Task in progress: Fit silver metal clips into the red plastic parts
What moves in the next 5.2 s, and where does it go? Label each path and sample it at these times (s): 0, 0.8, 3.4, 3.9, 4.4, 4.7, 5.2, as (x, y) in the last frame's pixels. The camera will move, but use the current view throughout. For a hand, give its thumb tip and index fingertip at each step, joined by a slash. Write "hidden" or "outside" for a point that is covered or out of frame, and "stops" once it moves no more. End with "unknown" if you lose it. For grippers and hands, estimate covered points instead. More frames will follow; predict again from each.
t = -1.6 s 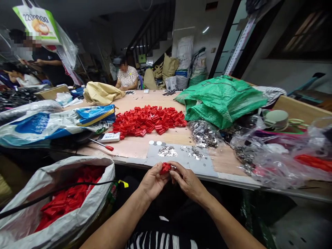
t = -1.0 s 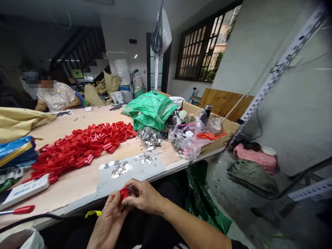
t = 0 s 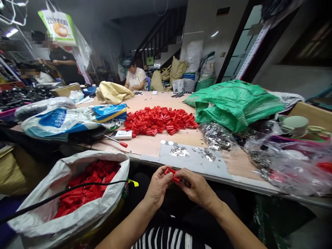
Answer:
red plastic part: (172, 174) (171, 158) hidden hidden hidden hidden hidden
pile of red plastic parts: (160, 120) (160, 120) (166, 121) (166, 121) (164, 120) (162, 123) (162, 126)
left hand: (172, 173)/(170, 166) (174, 179)/(166, 164) (152, 122)/(145, 121) (158, 127)/(151, 124) (163, 139)/(154, 128) stops
right hand: (178, 181)/(174, 179) (172, 163)/(172, 157) unknown

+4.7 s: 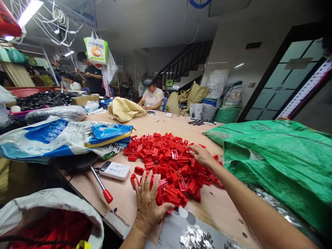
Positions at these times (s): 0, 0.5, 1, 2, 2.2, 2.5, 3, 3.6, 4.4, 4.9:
pile of red plastic parts: (170, 165) (171, 169) (173, 171) (174, 173) (175, 172) (171, 177) (169, 175) (166, 174) (165, 177) (167, 180)
left hand: (172, 203)/(159, 175) (170, 201)/(158, 175) (165, 203)/(153, 179) (158, 210)/(147, 188) (159, 211)/(148, 188) (159, 209)/(148, 188) (159, 208)/(148, 188) (158, 207)/(146, 188) (155, 206)/(146, 190) (145, 204)/(145, 193)
right hand: (191, 151)/(186, 149) (174, 150)/(170, 148) (164, 160)/(160, 158) unknown

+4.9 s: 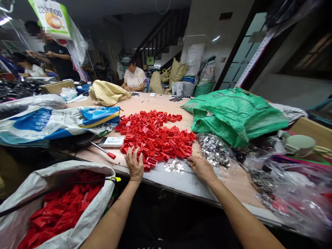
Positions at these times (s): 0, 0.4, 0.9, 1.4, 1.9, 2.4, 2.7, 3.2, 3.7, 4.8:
red plastic part: hidden hidden (138, 162) (161, 180) (168, 187) (167, 194) (170, 205) (170, 215) (170, 222) (171, 222)
small yellow-handled screwdriver: (190, 163) (196, 162) (202, 174) (199, 182) (197, 190) (193, 198) (188, 203) (188, 213) (187, 219) (190, 222)
left hand: (140, 154)/(140, 148) (148, 168)/(145, 163) (143, 166)/(145, 165) (160, 174)/(159, 170) (163, 182)/(164, 174) (163, 188)/(169, 183) (168, 197)/(171, 193) (169, 203)/(171, 204) (170, 209)/(172, 210) (169, 213)/(170, 211)
right hand: (190, 163)/(187, 162) (194, 163)/(192, 161) (194, 170)/(193, 169) (187, 179)/(185, 177) (183, 186)/(181, 184) (181, 193)/(178, 191) (181, 200)/(174, 196) (186, 211)/(174, 210) (182, 218)/(174, 217) (180, 218)/(179, 221)

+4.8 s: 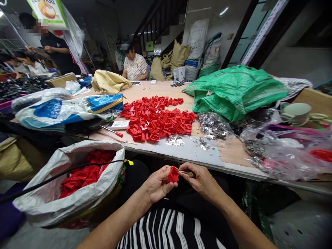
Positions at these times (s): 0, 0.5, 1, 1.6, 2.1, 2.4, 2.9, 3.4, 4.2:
small yellow-handled screwdriver: (188, 174) (188, 176) (187, 171) (186, 168) (180, 167) (179, 168) (181, 165) (177, 167) (178, 163)

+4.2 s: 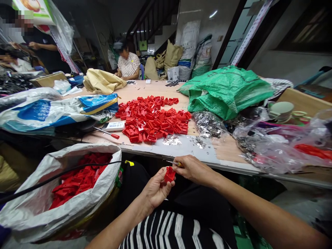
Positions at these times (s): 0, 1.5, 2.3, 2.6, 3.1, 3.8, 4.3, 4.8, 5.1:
small yellow-handled screwdriver: (176, 163) (181, 164) (177, 167) (176, 167) (180, 166) (181, 165) (184, 165) (183, 174) (184, 173)
left hand: (167, 170)/(168, 169) (167, 168)/(169, 167) (169, 169)/(171, 168) (169, 169)/(171, 168) (169, 171)/(171, 170) (176, 178)/(176, 167) (173, 173)/(172, 164) (177, 179)/(173, 167) (179, 182)/(174, 169)
right hand: (176, 168)/(178, 172) (179, 166)/(179, 169) (180, 171)/(178, 171) (180, 171)/(177, 171) (179, 170)/(176, 170) (178, 170)/(179, 172) (177, 166)/(177, 168) (177, 177)/(173, 175) (178, 178)/(178, 180)

